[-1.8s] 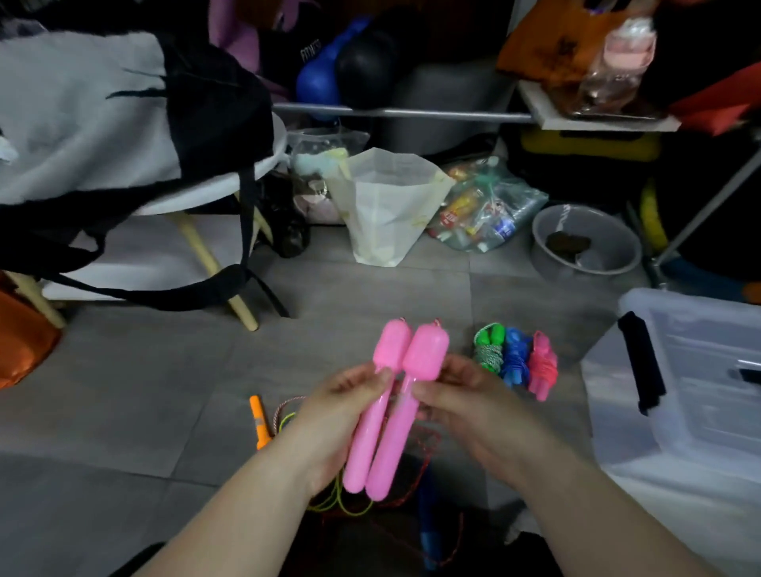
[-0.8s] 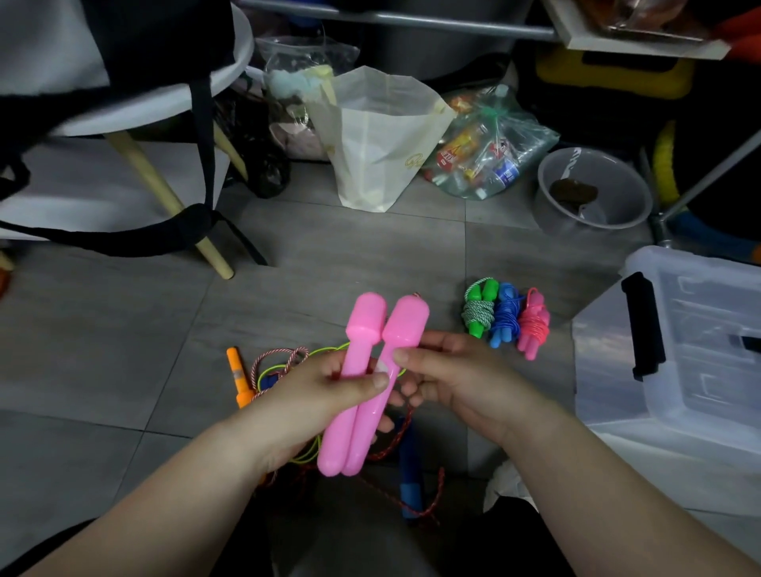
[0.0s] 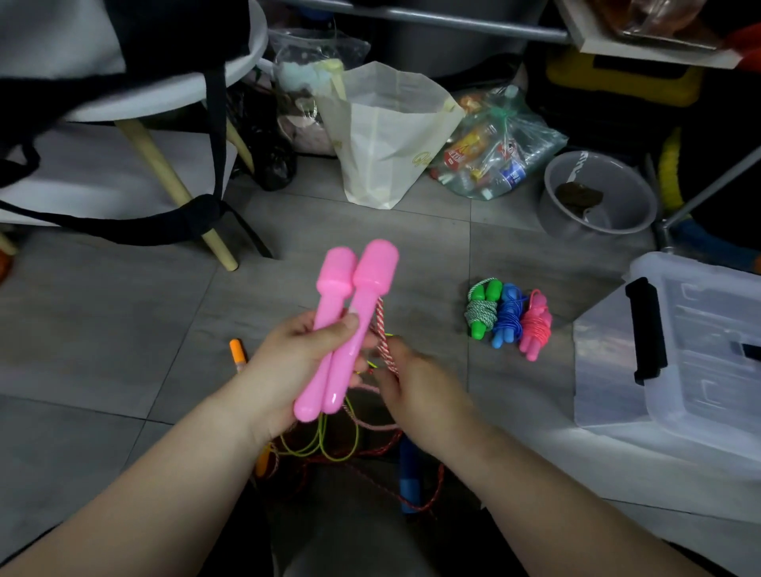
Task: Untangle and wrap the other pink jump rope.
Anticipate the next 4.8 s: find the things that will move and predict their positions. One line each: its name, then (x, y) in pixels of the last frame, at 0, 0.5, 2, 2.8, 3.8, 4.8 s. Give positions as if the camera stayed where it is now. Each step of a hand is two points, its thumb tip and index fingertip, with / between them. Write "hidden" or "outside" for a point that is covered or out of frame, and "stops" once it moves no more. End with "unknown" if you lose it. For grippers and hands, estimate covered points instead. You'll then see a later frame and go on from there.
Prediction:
pink-handled jump rope with red-and-white cord: (347, 319) (335, 302) (284, 289) (372, 475) (289, 304) (332, 278)
left hand: (364, 322)/(372, 324) (347, 309)/(357, 309) (280, 312)/(279, 303) (353, 515)/(350, 497) (308, 320)/(298, 315) (331, 319)/(338, 329)
right hand: (373, 357)/(371, 338) (373, 365)/(378, 334) (334, 372)/(318, 356) (333, 398)/(319, 397) (326, 372)/(337, 392) (345, 337)/(335, 345)

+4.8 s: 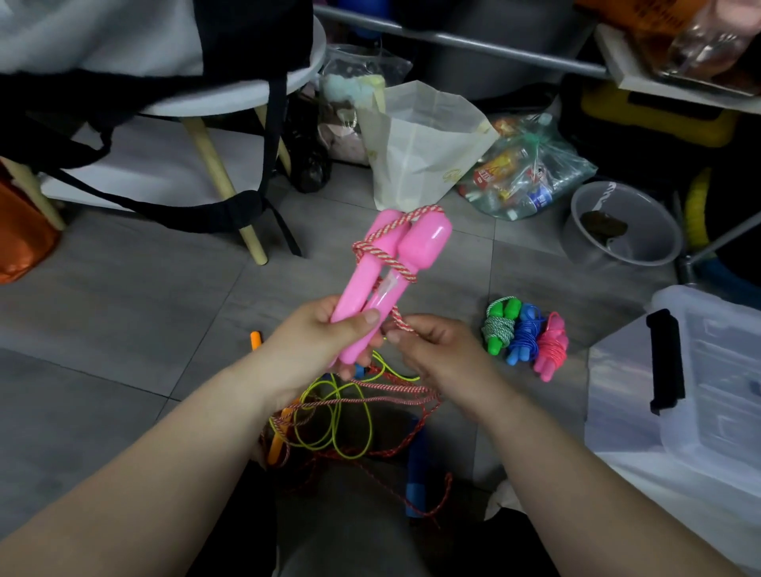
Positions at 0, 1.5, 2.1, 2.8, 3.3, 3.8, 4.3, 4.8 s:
pink-handled jump rope with red-and-white cord: (380, 276) (370, 351) (423, 435) (376, 281) (359, 261) (254, 198) (535, 256) (404, 259)
left hand: (376, 313)/(382, 323) (358, 363)/(364, 346) (393, 451)/(411, 441) (384, 322)/(380, 297) (347, 289)/(359, 290) (247, 242)/(264, 245) (535, 336)/(572, 353) (395, 302)/(407, 265)
right hand: (385, 331)/(378, 337) (397, 366)/(387, 359) (401, 370)/(417, 372) (395, 331)/(378, 315) (421, 325)/(409, 327) (564, 308)/(551, 323) (430, 419)/(426, 313) (416, 393)/(397, 365)

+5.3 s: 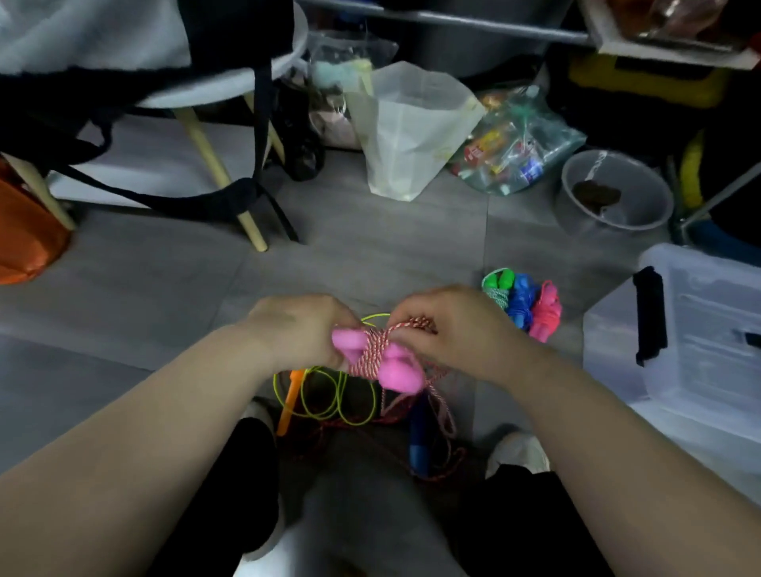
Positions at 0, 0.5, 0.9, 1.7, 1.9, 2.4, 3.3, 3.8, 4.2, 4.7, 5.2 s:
pink-handled jump rope with red-and-white cord: (375, 355) (398, 376) (359, 237) (280, 172) (253, 189) (381, 235) (347, 288) (400, 385) (405, 381) (415, 374) (376, 253)
left hand: (359, 356)/(366, 337) (373, 395)/(369, 377) (352, 262)/(355, 255) (279, 195)/(282, 193) (250, 205)/(251, 202) (373, 262)/(377, 252) (340, 301)/(329, 297) (366, 383)/(360, 385) (383, 398)/(390, 386) (382, 394)/(399, 359) (359, 283)/(355, 271)
right hand: (378, 324)/(372, 316) (395, 318)/(404, 329) (380, 287)/(360, 309) (461, 329)/(451, 332) (522, 308)/(514, 324) (398, 307)/(397, 257) (369, 313)/(365, 298) (381, 329)/(380, 327) (374, 325)/(377, 316) (394, 298)/(392, 292) (380, 293)/(375, 308)

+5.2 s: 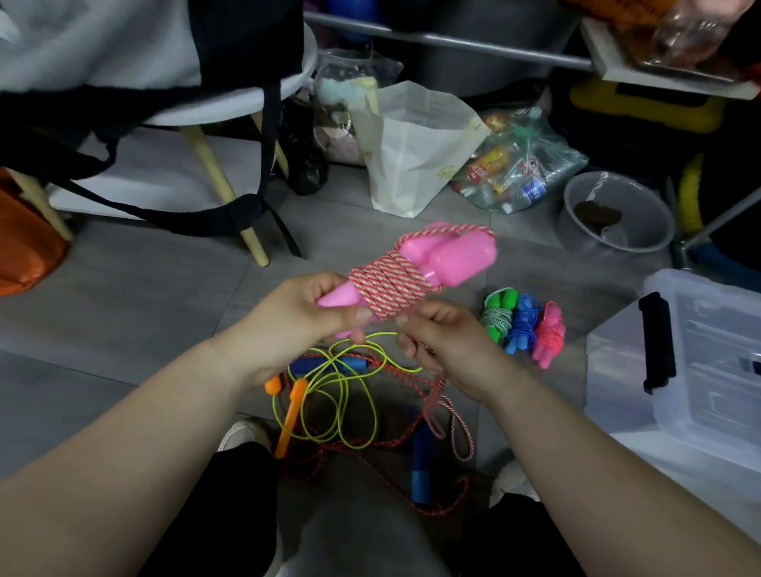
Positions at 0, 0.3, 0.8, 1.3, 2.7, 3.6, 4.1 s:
pink-handled jump rope with red-and-white cord: (390, 284) (355, 271) (358, 367) (395, 383) (385, 288) (332, 325) (394, 411)
left hand: (372, 315)/(369, 303) (340, 291)/(314, 276) (337, 365)/(351, 344) (373, 386)/(388, 353) (374, 315)/(365, 307) (323, 341)/(301, 326) (364, 431)/(362, 392)
right hand: (392, 323)/(388, 342) (367, 345)/(369, 358) (379, 333)/(369, 324) (395, 321)/(394, 326) (381, 305)/(385, 312) (384, 329)/(380, 329) (409, 316)/(398, 291)

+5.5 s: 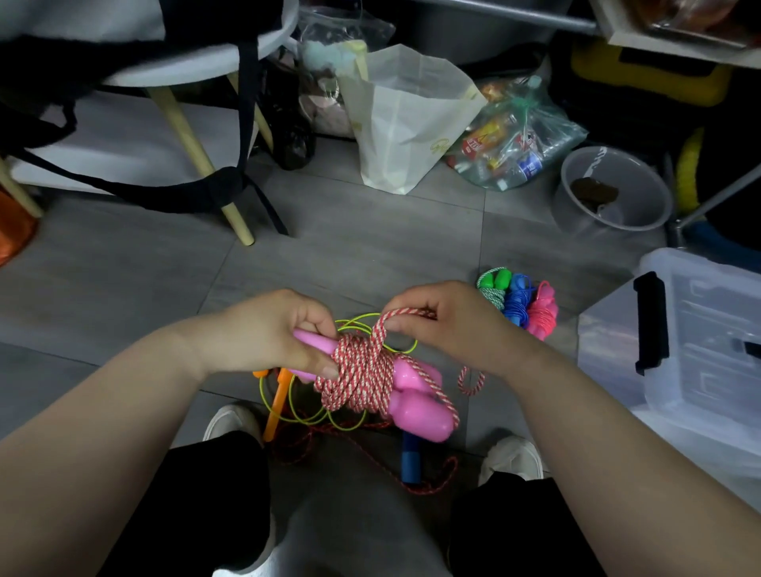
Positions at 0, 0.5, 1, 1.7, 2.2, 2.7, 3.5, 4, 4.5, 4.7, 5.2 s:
pink-handled jump rope with red-and-white cord: (360, 376) (369, 251) (346, 257) (389, 337) (387, 355) (375, 340) (346, 270) (374, 282) (388, 276) (389, 271) (375, 283)
left hand: (342, 380)/(337, 359) (354, 247)/(353, 279) (326, 263)/(316, 260) (367, 349)/(360, 327) (377, 293)/(390, 337) (396, 362)/(393, 324) (366, 287)/(341, 234) (396, 313)/(379, 244) (381, 278)/(391, 233) (370, 259)/(385, 231) (376, 266)/(379, 256)
right hand: (377, 321)/(369, 318) (383, 280)/(392, 296) (387, 292)/(380, 289) (399, 284)/(392, 283) (380, 299)/(378, 301) (369, 316)/(365, 271) (407, 267)/(391, 234) (395, 263)/(393, 236) (406, 239)/(398, 210) (411, 234)/(396, 205) (383, 269)/(364, 245)

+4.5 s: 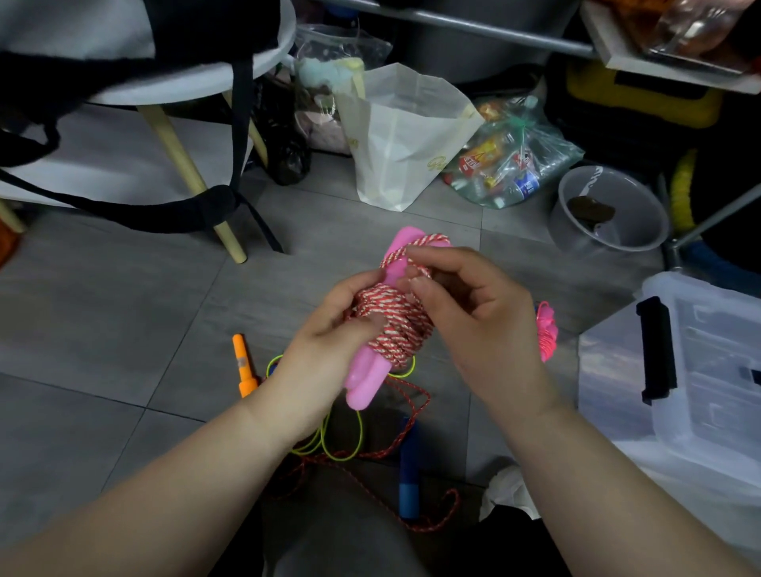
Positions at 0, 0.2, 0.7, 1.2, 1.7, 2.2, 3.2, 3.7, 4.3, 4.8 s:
pink-handled jump rope with red-and-white cord: (391, 319) (392, 312) (376, 325) (389, 323) (393, 329) (388, 320) (374, 333) (373, 326) (396, 304) (370, 282)
left hand: (383, 320)/(394, 270) (370, 295)/(387, 268) (377, 303)/(381, 296) (389, 301)/(388, 296) (396, 294)/(418, 302) (378, 310)/(392, 269) (356, 290)/(361, 277) (360, 296)/(354, 298) (391, 297)/(398, 294) (370, 289)/(378, 278)
right hand: (410, 279)/(403, 250) (416, 273)/(400, 242) (385, 308)/(364, 284) (412, 293)/(383, 267) (400, 301)/(372, 259) (390, 299)/(378, 287) (369, 314)/(365, 306) (366, 305)/(368, 301) (390, 295)/(406, 305) (371, 284)/(373, 302)

